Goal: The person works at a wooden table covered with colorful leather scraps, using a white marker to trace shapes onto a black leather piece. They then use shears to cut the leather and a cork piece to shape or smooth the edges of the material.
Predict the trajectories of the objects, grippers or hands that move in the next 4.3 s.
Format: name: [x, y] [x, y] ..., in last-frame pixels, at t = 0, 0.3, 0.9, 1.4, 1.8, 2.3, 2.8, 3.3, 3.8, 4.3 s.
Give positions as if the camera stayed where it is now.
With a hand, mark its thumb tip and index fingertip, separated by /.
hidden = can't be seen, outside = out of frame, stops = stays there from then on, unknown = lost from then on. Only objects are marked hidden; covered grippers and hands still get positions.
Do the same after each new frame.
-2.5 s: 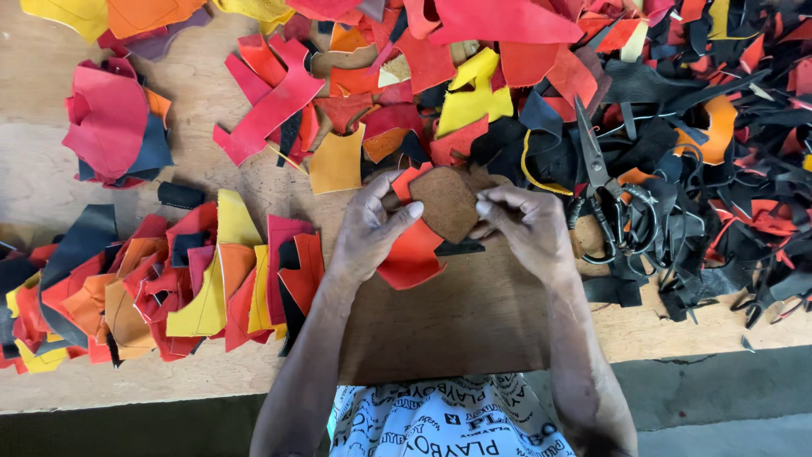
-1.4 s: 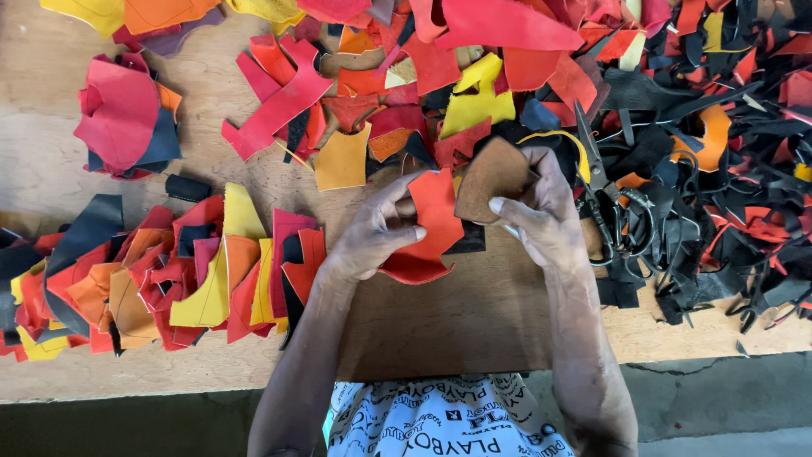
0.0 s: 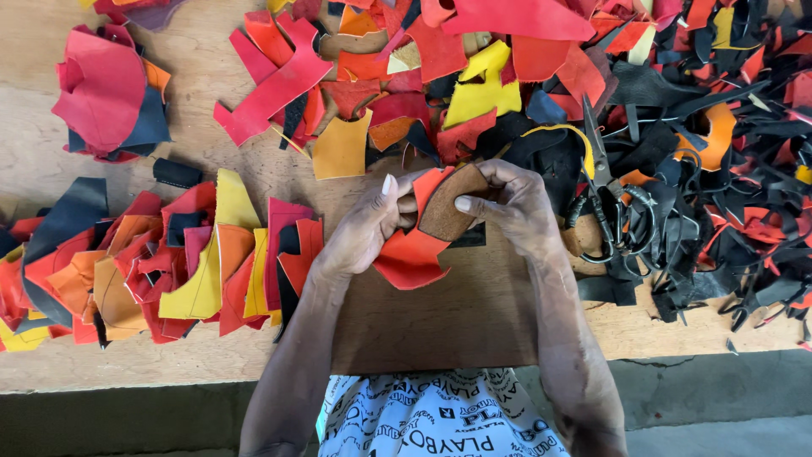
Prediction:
brown cork template: [454, 203] [483, 174] [460, 204] [469, 185] [466, 190] [450, 194] stops
red leather piece: [412, 248] [425, 236] [418, 247] [420, 234] [421, 236] [422, 244] [422, 243] [420, 250] stops
left hand: [385, 178]/[435, 177] [426, 226]/[435, 175] [422, 233]/[438, 178] [415, 225]/[433, 169] [415, 224]/[430, 166] [418, 226]/[427, 166] [416, 229]/[429, 162] [415, 235]/[431, 167] stops
right hand: [460, 202]/[463, 182] [481, 180]/[492, 149] [463, 198]/[467, 170] [476, 186]/[492, 160] [474, 182]/[490, 160] [458, 188]/[478, 173] [462, 188]/[483, 169] [463, 191]/[485, 173] [459, 188]/[480, 168] [459, 189]/[479, 168]

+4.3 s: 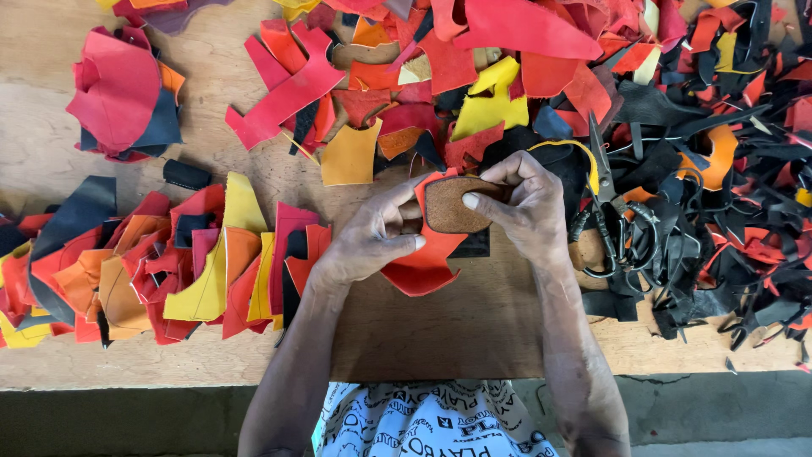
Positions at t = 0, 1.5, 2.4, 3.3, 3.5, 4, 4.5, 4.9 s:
brown cork template: [461, 204] [466, 224] [403, 203] [524, 253] [553, 283] [524, 253] [550, 264] [565, 270]
red leather piece: [424, 259] [424, 271] [372, 259] [476, 291] [497, 310] [481, 284] [507, 294] [522, 298]
black-handled shears: [606, 199] [606, 199] [606, 199] [654, 217] [657, 231] [494, 200] [547, 210] [547, 210]
white marker pen: hidden hidden [481, 201] [431, 172] stops
left hand: [418, 245]/[438, 174] [445, 235]/[448, 193] [383, 208]/[381, 168] [505, 251]/[514, 218] [524, 274]/[543, 242] [501, 248]/[516, 213] [536, 260]/[546, 233] [552, 264]/[562, 237]
right hand: [467, 199]/[487, 179] [470, 223]/[471, 202] [486, 250]/[494, 217] [627, 253]/[629, 225] [626, 289]/[617, 252] [511, 280]/[527, 241] [643, 273]/[717, 254] [653, 305]/[658, 271]

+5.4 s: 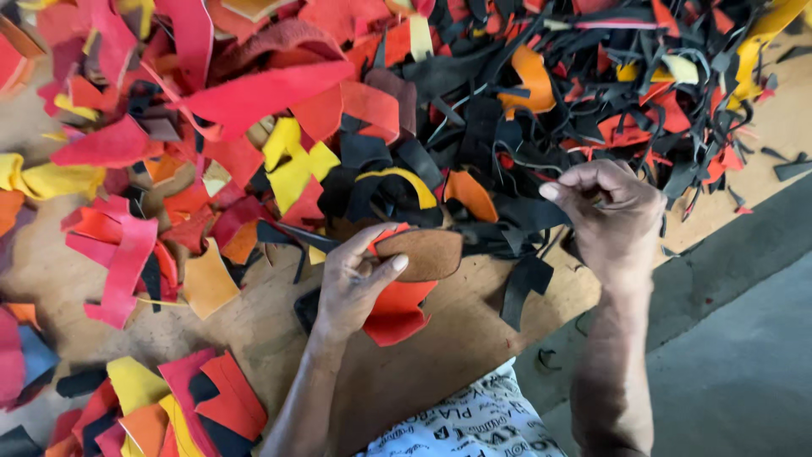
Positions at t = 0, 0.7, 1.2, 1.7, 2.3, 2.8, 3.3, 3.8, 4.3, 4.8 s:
brown cork template: [421, 255] [437, 267] [413, 259] [383, 261] [342, 273] [333, 268] stops
red leather piece: [397, 308] [409, 319] [389, 314] [359, 319] [317, 333] [314, 327] [309, 325] [311, 325] stops
wide black leather scrap: hidden [538, 207] [508, 188] [446, 215] [359, 222] [333, 231] [346, 215] [367, 187] [343, 200] [343, 200]
left hand: [404, 262]/[402, 229] [420, 271]/[417, 239] [394, 266]/[393, 233] [362, 269]/[358, 233] [323, 282]/[318, 247] [316, 276]/[312, 243] [308, 274]/[302, 239] [312, 275]/[306, 240] stops
right hand: [546, 187]/[563, 181] [545, 184]/[552, 163] [536, 176]/[538, 159] [468, 192]/[467, 162] [383, 217]/[373, 178] [362, 217]/[348, 204] [387, 212]/[377, 181] [391, 212]/[381, 201] [409, 210]/[413, 202] [379, 193]/[378, 177]

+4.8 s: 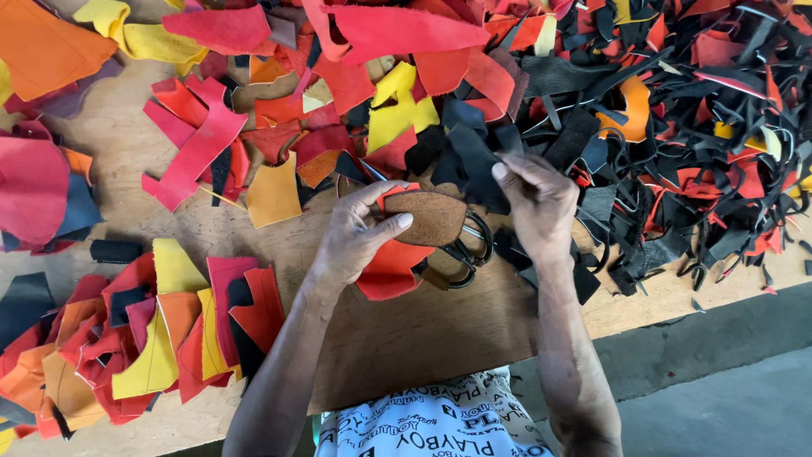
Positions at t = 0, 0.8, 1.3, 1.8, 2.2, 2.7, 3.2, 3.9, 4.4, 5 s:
brown cork template: [428, 218] [431, 216] [421, 210] [414, 206] [416, 210] [413, 217] [378, 275] [375, 274] stops
red leather piece: [391, 268] [394, 265] [388, 262] [388, 261] [384, 262] [379, 271] [345, 333] [354, 324] [354, 317] [347, 317]
black-handled shears: [455, 250] [455, 250] [455, 250] [455, 250] [455, 250] [455, 250] [445, 188] [470, 199] stops
black leather scrap with thin tail: hidden [431, 171] [422, 171] [411, 168] [411, 171] [404, 178] [366, 237] [375, 243] [361, 234] [361, 238]
black rectangular block: hidden hidden hidden hidden hidden hidden [391, 229] [440, 225] stops
left hand: [410, 219]/[412, 186] [412, 220]/[413, 186] [402, 213]/[388, 159] [395, 210]/[395, 177] [397, 215]/[396, 179] [391, 221]/[387, 182] [358, 282]/[351, 239] [363, 279]/[358, 244] [360, 275]/[344, 226] [349, 282]/[351, 254]
right hand: [499, 170]/[503, 155] [474, 188]/[457, 181] [483, 186]/[451, 181] [443, 240]/[439, 175] [448, 232]/[441, 184] [452, 228]/[438, 189] [437, 254]/[408, 227] [390, 261]/[389, 239] [379, 262]/[387, 232] [382, 266]/[389, 238]

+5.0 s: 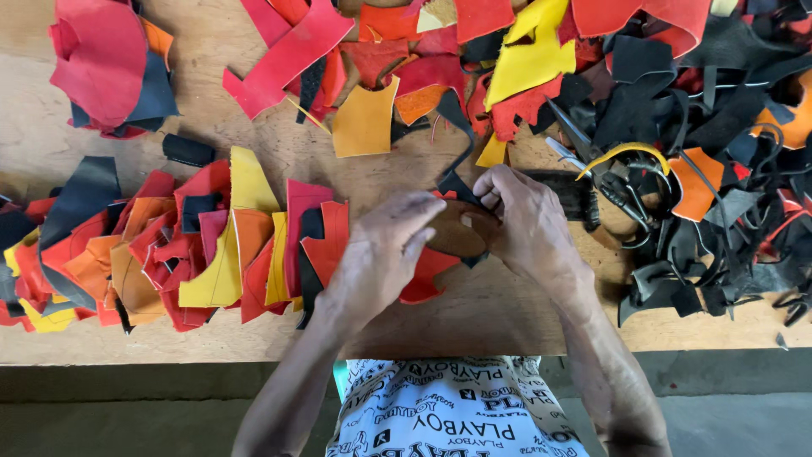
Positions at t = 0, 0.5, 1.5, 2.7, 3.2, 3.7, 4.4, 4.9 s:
brown cork template: [454, 230] [462, 231] [464, 231] [460, 230] [464, 228] [461, 229] [447, 223] [452, 212]
red leather piece: [426, 270] [430, 278] [428, 278] [425, 278] [430, 276] [430, 276] [415, 266] [454, 259]
black rectangular block: [558, 194] [527, 196] [547, 199] stops
left hand: [433, 232]/[445, 202] [428, 253]/[443, 228] [428, 250]/[444, 227] [424, 251]/[441, 226] [427, 249]/[447, 223] [407, 261]/[452, 230] [384, 206]/[403, 173] [439, 266]/[463, 214]
right hand: [466, 220]/[482, 191] [545, 202]/[539, 181] [469, 280]/[506, 216] [468, 270]/[504, 218] [472, 268]/[505, 216] [487, 273]/[521, 220] [474, 264]/[462, 219] [481, 263]/[465, 226]

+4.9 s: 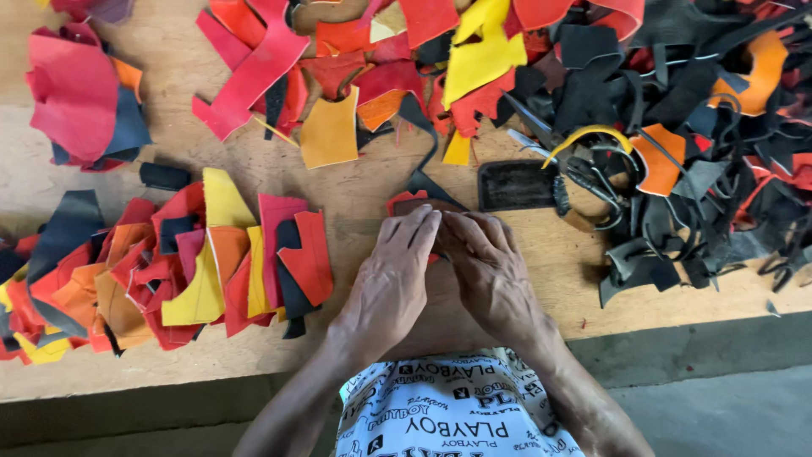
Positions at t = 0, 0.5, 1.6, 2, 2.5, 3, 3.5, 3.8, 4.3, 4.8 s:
brown cork template: [422, 212] [433, 222] [429, 215] [426, 212] [421, 200] [416, 190] [418, 193] [417, 196] [415, 204] [412, 212]
red leather piece: [429, 258] [383, 264] stops
white marker pen: [532, 145] [525, 139] [506, 174] [500, 146] [379, 226] [379, 239] [373, 253] [362, 232] [361, 196] [413, 152]
left hand: [415, 266]/[432, 213] [448, 271]/[446, 220] [452, 270]/[447, 215] [453, 267]/[448, 210] [474, 296]/[472, 262] [486, 290]/[481, 240] [487, 275]/[481, 237] [494, 284]/[491, 238] [481, 290]/[482, 237] [457, 269]/[446, 216]
right hand: [455, 260]/[436, 224] [523, 171]/[531, 136] [536, 184]/[522, 168] [489, 154]/[507, 133] [388, 253]/[385, 232] [410, 253]/[384, 226] [416, 259]/[373, 237] [384, 248]/[364, 226] [374, 225]/[376, 206] [401, 182]/[403, 160]

